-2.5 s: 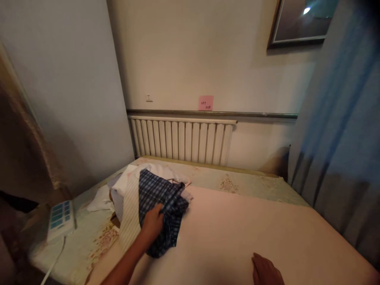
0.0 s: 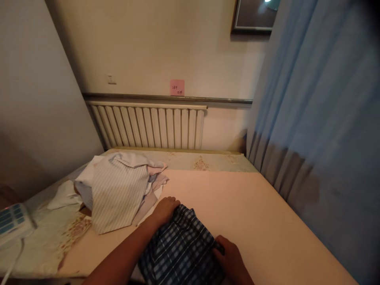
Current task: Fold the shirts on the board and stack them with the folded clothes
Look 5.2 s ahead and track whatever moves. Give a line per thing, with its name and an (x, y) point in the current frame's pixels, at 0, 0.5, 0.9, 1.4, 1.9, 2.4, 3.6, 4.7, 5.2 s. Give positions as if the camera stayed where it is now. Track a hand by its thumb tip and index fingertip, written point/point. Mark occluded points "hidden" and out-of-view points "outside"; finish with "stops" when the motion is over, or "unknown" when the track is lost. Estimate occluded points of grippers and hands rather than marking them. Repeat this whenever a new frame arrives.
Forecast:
dark blue plaid shirt: (183, 250) (186, 254) (191, 234) (189, 137) (193, 203) (194, 212) (195, 214) (195, 214) (195, 208)
left hand: (175, 206)/(179, 207) (154, 222)/(151, 230) (152, 194)/(151, 200) (159, 116)/(163, 116) (170, 232)/(173, 236) (166, 255)/(170, 258) (164, 247)/(166, 235) (165, 227)/(162, 221) (174, 209)/(173, 200)
right hand: (216, 251)/(217, 252) (228, 256)/(225, 260) (222, 198)/(218, 201) (226, 110)/(223, 109) (229, 227)/(222, 226) (233, 247)/(225, 245) (240, 241)/(239, 232) (235, 233)/(236, 227) (221, 223)/(219, 213)

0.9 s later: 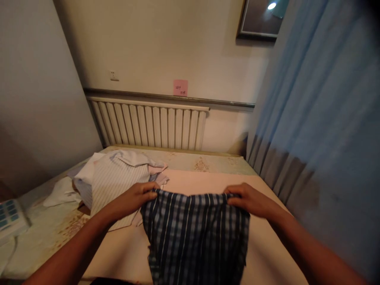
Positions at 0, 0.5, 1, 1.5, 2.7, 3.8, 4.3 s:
dark blue plaid shirt: (196, 236) (194, 138) (194, 204) (195, 213) (197, 215) (196, 215) (196, 209)
left hand: (158, 194)/(156, 200) (167, 115)/(170, 115) (172, 233)/(175, 237) (167, 257)/(170, 259) (165, 248)/(167, 236) (166, 228)/(163, 222) (175, 210)/(174, 200)
right hand: (229, 201)/(225, 203) (234, 112)/(230, 112) (231, 230)/(224, 228) (235, 249)/(227, 248) (242, 243)/(241, 234) (237, 236)/(238, 230) (223, 225)/(220, 214)

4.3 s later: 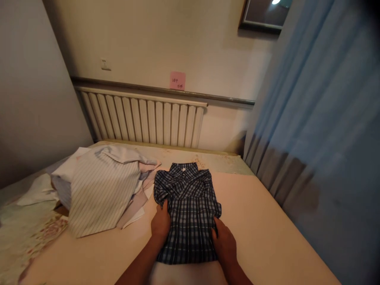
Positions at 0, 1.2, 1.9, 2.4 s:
dark blue plaid shirt: (188, 211) (187, 201) (188, 200) (188, 229)
left hand: (165, 211)/(166, 201) (163, 203)/(163, 203) (166, 197)/(169, 197) (148, 280)/(153, 277)
right hand: (216, 229)/(214, 217) (215, 212)/(214, 204) (216, 199)/(213, 193) (230, 270)/(225, 261)

